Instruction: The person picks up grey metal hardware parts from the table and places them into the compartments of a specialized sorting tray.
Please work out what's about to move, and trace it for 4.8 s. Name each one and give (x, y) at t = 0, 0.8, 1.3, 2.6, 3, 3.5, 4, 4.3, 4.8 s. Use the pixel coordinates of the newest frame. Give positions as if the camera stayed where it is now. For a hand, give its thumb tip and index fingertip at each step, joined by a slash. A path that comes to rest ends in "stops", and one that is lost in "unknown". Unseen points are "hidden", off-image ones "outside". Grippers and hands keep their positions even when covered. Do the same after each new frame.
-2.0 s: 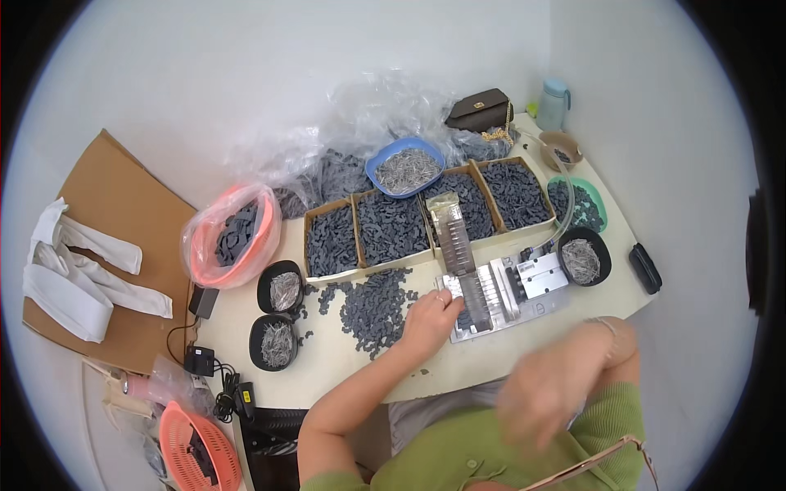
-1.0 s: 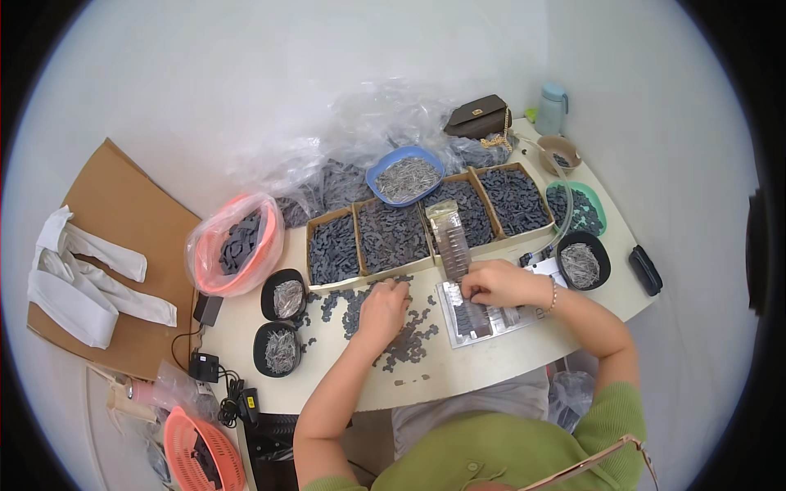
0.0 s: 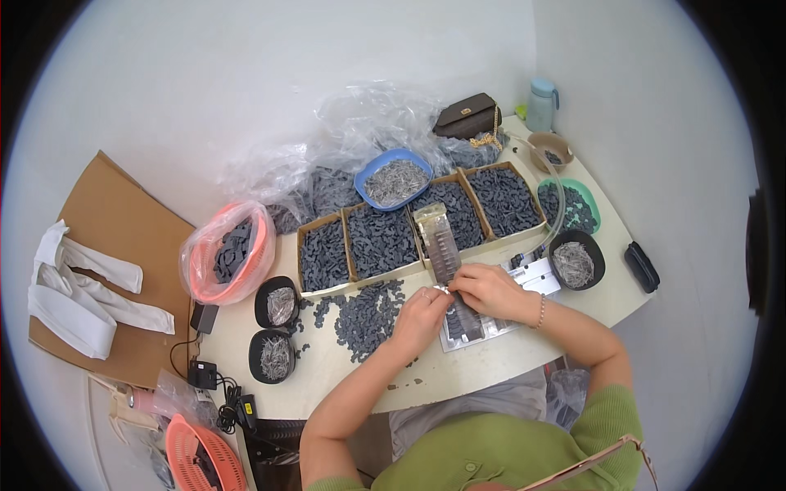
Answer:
left hand: (449, 307)/(450, 299) (457, 337)/(456, 313) (399, 304)/(397, 300) (447, 315)/(446, 302) (324, 338)/(319, 328) (276, 353)/(273, 351) (277, 347)/(274, 347) (443, 333)/(447, 325) (453, 346)/(469, 328)
right hand: (463, 294)/(455, 289) (458, 307)/(449, 302) (436, 303)/(429, 298) (565, 216)/(563, 210) (559, 228)/(552, 224) (455, 297)/(453, 292) (566, 254)/(564, 244) (573, 266)/(574, 262) (535, 284)/(536, 280)

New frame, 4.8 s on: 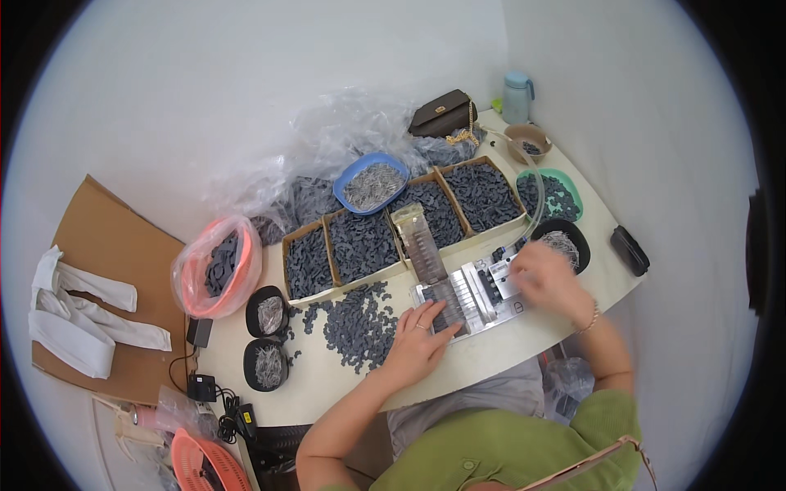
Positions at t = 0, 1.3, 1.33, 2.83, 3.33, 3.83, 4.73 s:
left hand: (442, 343)/(457, 325) (270, 316)/(266, 317) (269, 315)/(265, 316) (443, 329)/(430, 295) (454, 340)/(443, 303) (443, 325)/(438, 294) (462, 352)/(440, 309)
right hand: (520, 277)/(521, 273) (375, 206)/(371, 200) (376, 206)/(372, 200) (450, 299)/(443, 291) (461, 302)/(447, 286) (468, 310)/(453, 295) (393, 190)/(391, 187)

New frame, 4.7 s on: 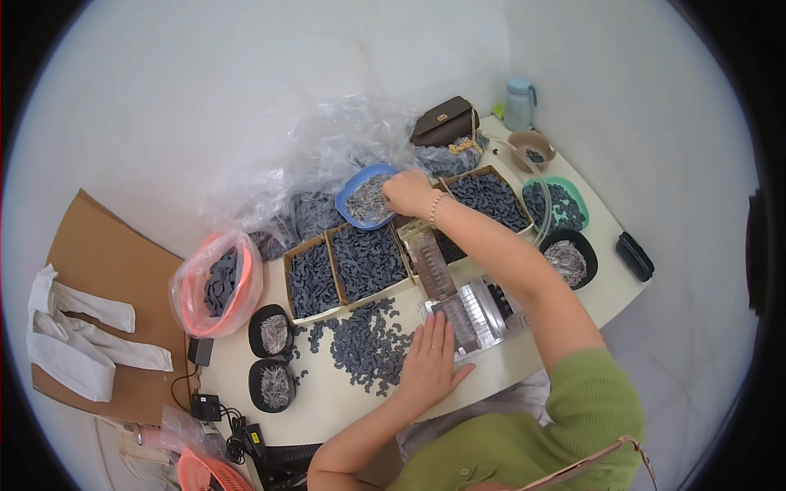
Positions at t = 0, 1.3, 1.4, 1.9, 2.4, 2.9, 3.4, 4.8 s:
hinged metal tray lid: (429, 261) (429, 261) (429, 261) (428, 259) (451, 321) (452, 320) (427, 258) (427, 259)
left hand: (471, 366)/(447, 324) (458, 360)/(434, 320) (462, 361)/(440, 321) (482, 358)/(456, 324) (423, 362)/(402, 334) (427, 363)/(421, 340) (450, 353)/(449, 341) (313, 279)/(313, 273)
right hand: (394, 202)/(392, 199) (456, 329)/(453, 322) (454, 323)/(450, 314) (418, 239)/(414, 214) (474, 383)/(460, 366) (476, 364)/(463, 360) (442, 248)/(430, 215) (499, 214)/(490, 211)

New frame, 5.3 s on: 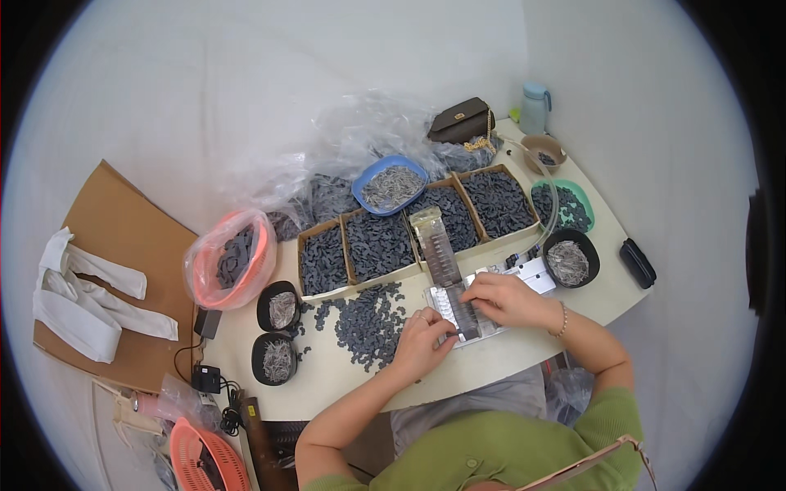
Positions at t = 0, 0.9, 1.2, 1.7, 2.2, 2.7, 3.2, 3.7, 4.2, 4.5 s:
left hand: (453, 339)/(451, 332) (402, 250)/(400, 242) (390, 244)/(390, 241) (445, 331)/(449, 323) (450, 348)/(451, 327) (398, 308)/(401, 302) (442, 320)/(442, 315) (453, 327)/(449, 315) (434, 322)/(433, 311) (399, 299)/(399, 294)
right hand: (477, 305)/(466, 300) (470, 335)/(457, 327) (470, 238)/(462, 230) (453, 233)/(451, 231) (462, 328)/(454, 319) (434, 324)/(432, 315) (449, 297)/(442, 294) (454, 309)/(457, 302) (452, 313)/(455, 306) (457, 338)/(452, 309)

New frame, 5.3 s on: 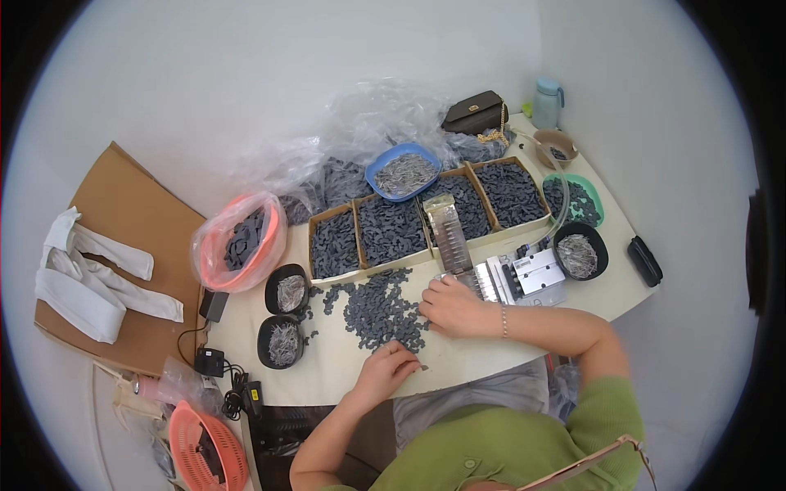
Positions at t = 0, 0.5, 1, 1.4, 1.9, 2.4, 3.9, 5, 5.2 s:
left hand: (417, 365)/(416, 360) (456, 300)/(452, 294) (466, 333)/(455, 303) (447, 309)/(446, 291) (421, 283)/(425, 277) (450, 292)/(447, 287) (471, 329)/(461, 291) (341, 338)/(323, 316) (290, 343)/(282, 333)
right hand: (435, 327)/(430, 315) (469, 293)/(469, 286) (469, 302)/(460, 291) (475, 307)/(462, 292) (585, 215)/(581, 205) (578, 212)/(578, 209) (468, 279)/(467, 270) (475, 314)/(460, 295) (475, 324)/(460, 307)

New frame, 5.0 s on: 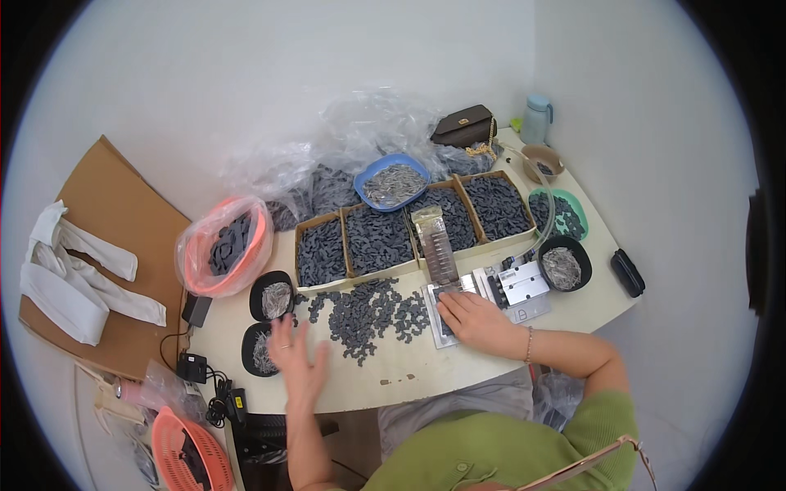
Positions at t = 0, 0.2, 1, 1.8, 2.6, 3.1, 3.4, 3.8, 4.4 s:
left hand: (326, 346)/(308, 324) (274, 351)/(266, 340) (266, 349)/(262, 349) (449, 334)/(446, 331) (280, 304)/(277, 301) (304, 297)/(301, 296) (438, 325)/(438, 322) (451, 331)/(452, 318) (458, 342)/(438, 302)
right hand: (459, 323)/(445, 305) (459, 334)/(445, 317) (558, 273)/(559, 268) (474, 330)/(471, 323) (422, 204)/(420, 200) (391, 204)/(392, 197) (394, 198)/(394, 194) (415, 216)/(416, 215) (452, 301)/(450, 294)

